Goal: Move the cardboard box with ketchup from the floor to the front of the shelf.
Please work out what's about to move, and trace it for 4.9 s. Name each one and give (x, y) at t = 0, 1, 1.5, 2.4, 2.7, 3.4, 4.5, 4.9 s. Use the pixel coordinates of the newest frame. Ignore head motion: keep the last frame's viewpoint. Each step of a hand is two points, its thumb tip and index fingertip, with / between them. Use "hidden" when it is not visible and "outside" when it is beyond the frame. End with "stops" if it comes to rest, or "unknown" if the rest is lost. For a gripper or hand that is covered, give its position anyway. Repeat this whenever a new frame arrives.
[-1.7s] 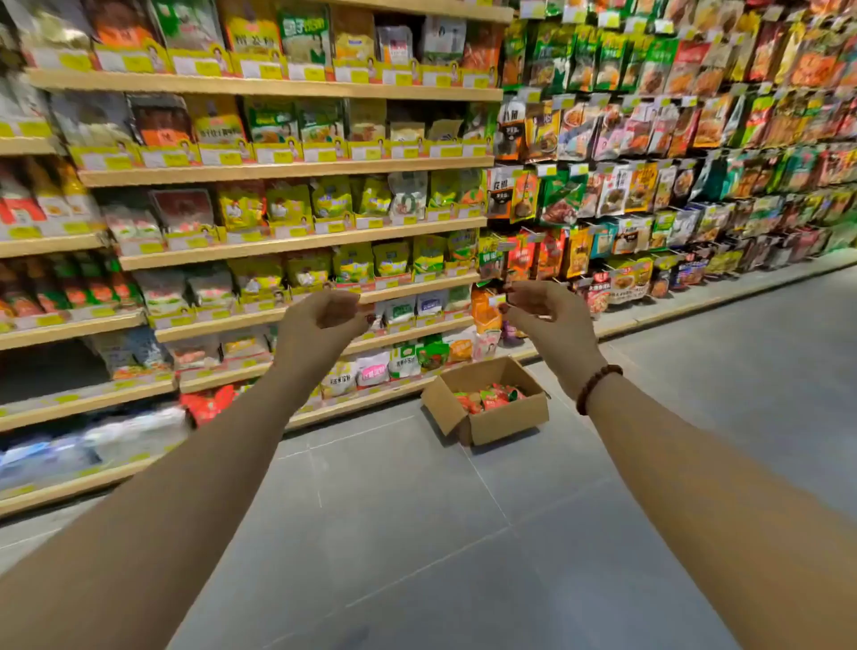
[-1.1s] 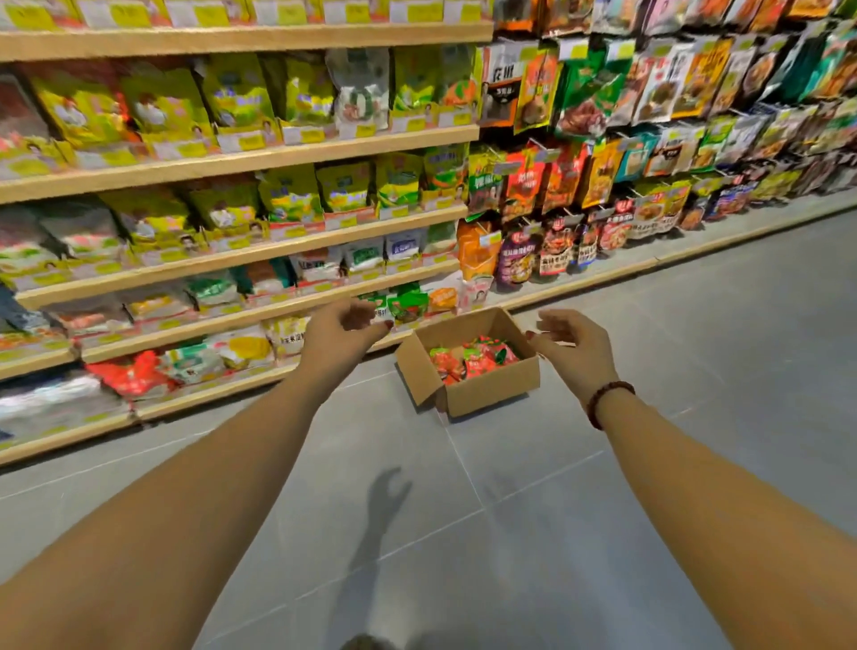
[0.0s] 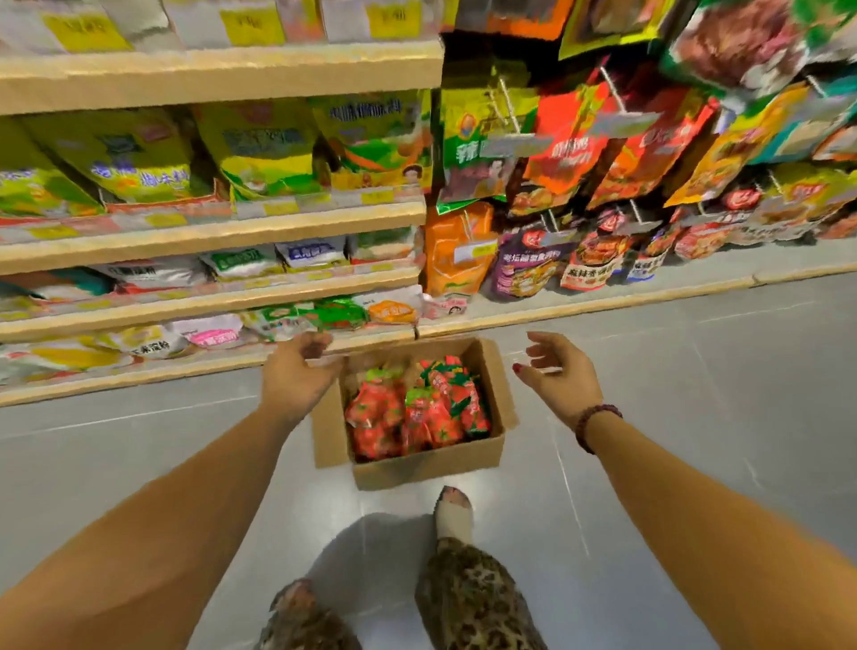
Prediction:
open cardboard box: (416, 410) (415, 404) (413, 403) (390, 419) (330, 452) outside outside outside
left hand: (344, 357)/(333, 345) (364, 433)/(344, 399) (350, 443)/(340, 401) (291, 465)/(276, 405) (164, 582)/(109, 501) outside outside outside
right hand: (515, 359)/(526, 334) (484, 413)/(492, 377) (493, 406)/(492, 369) (488, 394)/(477, 341) (438, 373)/(415, 310) (18, 502)/outside outside outside

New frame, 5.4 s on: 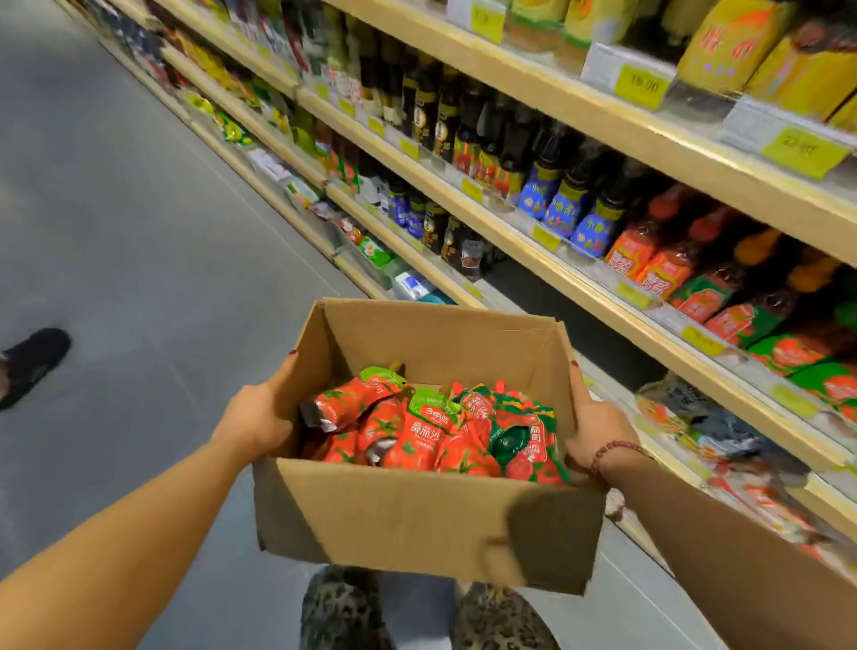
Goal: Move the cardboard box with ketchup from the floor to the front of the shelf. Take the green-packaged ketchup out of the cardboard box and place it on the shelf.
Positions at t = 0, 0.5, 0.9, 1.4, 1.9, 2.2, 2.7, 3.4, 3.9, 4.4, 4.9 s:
open cardboard box: (428, 442) (422, 409) (430, 457) (454, 464) stops
green ketchup pouch: (491, 423) (491, 423) (491, 423) (491, 423) (491, 423) (491, 423) (491, 423) (491, 423) (502, 496) (504, 491) (514, 454)
left hand: (281, 415)/(291, 346) (330, 332)/(368, 287) (363, 389)/(394, 352) (395, 410)/(424, 382) (396, 422)/(423, 392) (401, 422)/(425, 391) (459, 449)/(477, 427) (491, 463)/(507, 450) (492, 474)/(511, 461) (500, 470)/(520, 459) (515, 451)/(533, 450)
right hand: (556, 427)/(575, 351) (526, 488)/(564, 431) (508, 526)/(551, 487) (515, 527)/(549, 493) (497, 536)/(534, 511) (500, 537)/(540, 511) (515, 507)/(552, 482) (525, 511)/(555, 483) (528, 508)/(557, 483) (526, 507)/(557, 482) (502, 467)/(536, 457)

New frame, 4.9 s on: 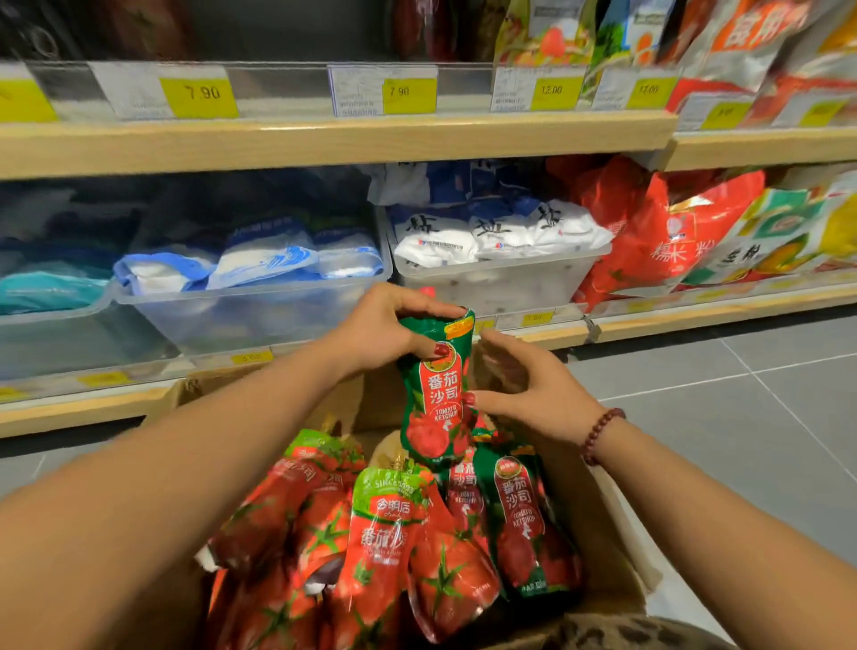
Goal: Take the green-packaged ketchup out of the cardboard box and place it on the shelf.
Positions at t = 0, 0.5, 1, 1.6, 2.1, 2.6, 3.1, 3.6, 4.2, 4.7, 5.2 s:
green ketchup pouch: (437, 389) (393, 128) outside (434, 3) (438, 12) (439, 4) (436, 6) (411, 0) stops
green ketchup pouch: (465, 499) (465, 499) (465, 499) (465, 499) (465, 499) (465, 499) (465, 499) (465, 499) (465, 499) (471, 470) (469, 451)
left hand: (443, 353)/(467, 307) (396, 52)/outside (319, 34)/(315, 44) (338, 30)/(294, 81) (334, 26)/(298, 81) (329, 35)/(297, 85) (331, 39)/(302, 87) (421, 156)/(413, 149) (456, 433)/(458, 404) (456, 473)/(468, 423) (450, 432)/(475, 402)
right hand: (460, 396)/(476, 331) (403, 133)/(397, 95) outside outside (412, 44)/outside (426, 30)/outside (429, 34)/outside (492, 226)/(491, 202) (533, 411)/(531, 339) (538, 411)/(527, 336) (529, 410)/(530, 340)

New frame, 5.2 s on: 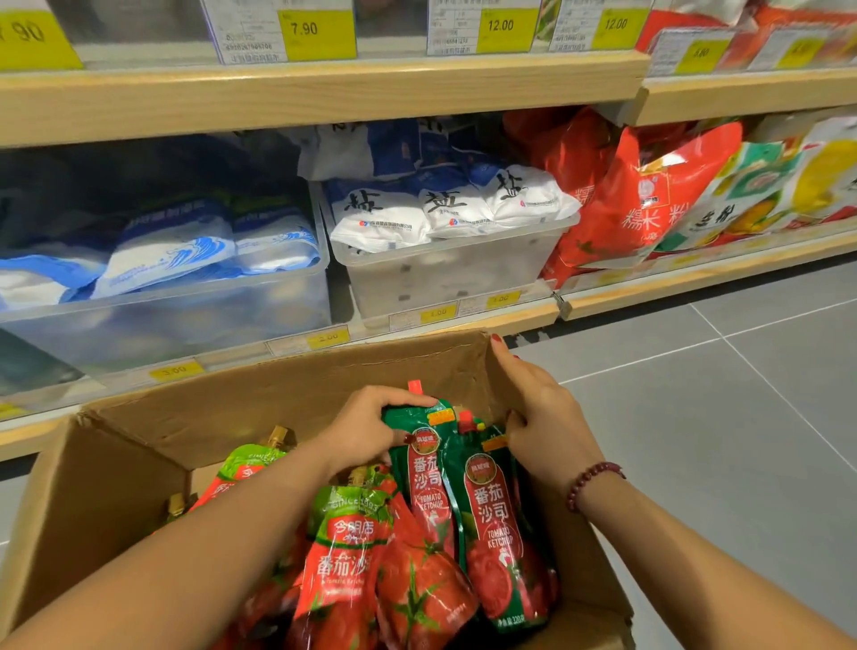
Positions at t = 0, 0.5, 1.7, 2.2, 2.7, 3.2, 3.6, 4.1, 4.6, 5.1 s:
green ketchup pouch: (428, 472) (375, 374) outside outside outside outside outside stops
green ketchup pouch: (495, 529) (495, 529) (495, 529) (495, 529) (495, 529) (495, 529) (495, 529) (495, 529) (478, 527) (478, 550)
left hand: (414, 438)/(439, 403) (366, 325)/(390, 281) outside/(224, 2) (255, 1)/(229, 5) (255, 9)/outside outside (382, 219)/(380, 188) (432, 459)/(435, 418) (457, 510)/(457, 452) (475, 465)/(480, 459)
right hand: (498, 410)/(495, 333) (437, 373)/(448, 304) outside outside outside outside (454, 146)/(479, 76) (497, 404)/(498, 319) stops

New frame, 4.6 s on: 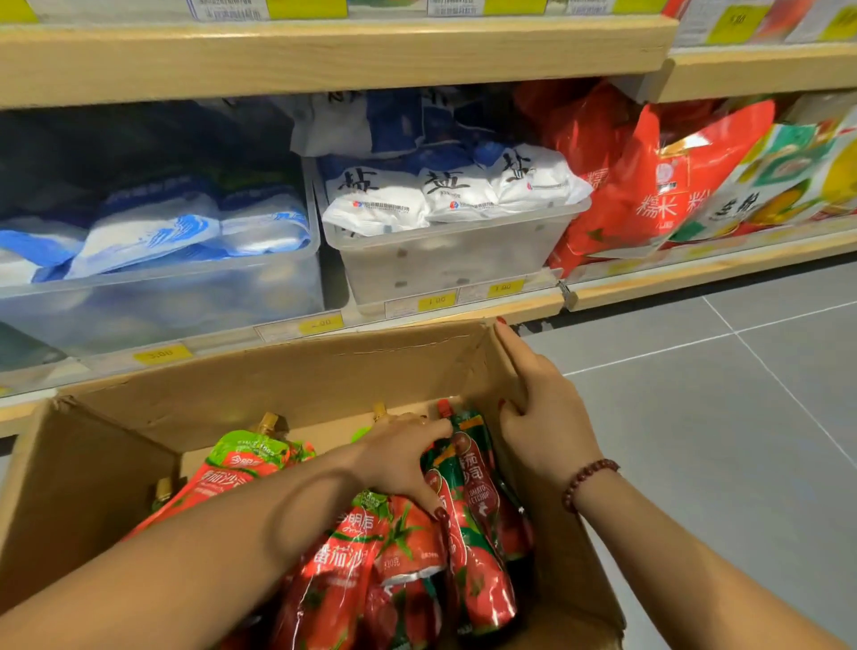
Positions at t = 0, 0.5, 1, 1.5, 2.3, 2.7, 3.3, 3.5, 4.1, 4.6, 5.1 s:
green ketchup pouch: (465, 536) (459, 585) (488, 649) (321, 96) outside outside outside outside outside outside outside
left hand: (449, 506)/(452, 446) (469, 462)/(474, 455) (482, 394)/(500, 383) (416, 62)/(422, 40) outside outside outside outside outside outside (359, 324)/(358, 315)
right hand: (504, 394)/(499, 312) (499, 397)/(501, 317) (488, 390)/(481, 338) (383, 216)/(379, 165) outside outside outside outside outside outside (460, 330)/(458, 274)

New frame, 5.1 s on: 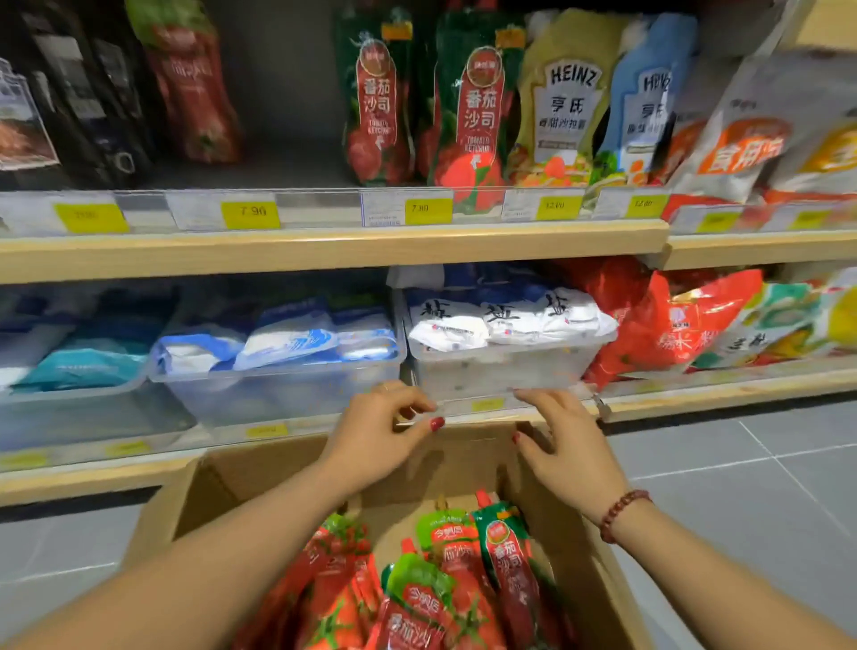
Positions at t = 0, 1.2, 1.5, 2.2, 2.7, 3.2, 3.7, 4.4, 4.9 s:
green ketchup pouch: (516, 570) (526, 597) (527, 590) (493, 441) (433, 216) outside (355, 65) (352, 78) (349, 79)
left hand: (436, 422)/(436, 414) (504, 585)/(501, 515) (512, 536)/(521, 507) (491, 386)/(511, 364) (399, 174)/(405, 147) (316, 188)/(307, 206) stops
right hand: (514, 433)/(513, 388) (548, 498)/(538, 423) (551, 499)/(540, 421) (509, 431)/(504, 403) (452, 239)/(457, 221) (405, 37)/(411, 17) (397, 105)/(412, 118) (374, 173)/(389, 77) (370, 167)/(379, 58)

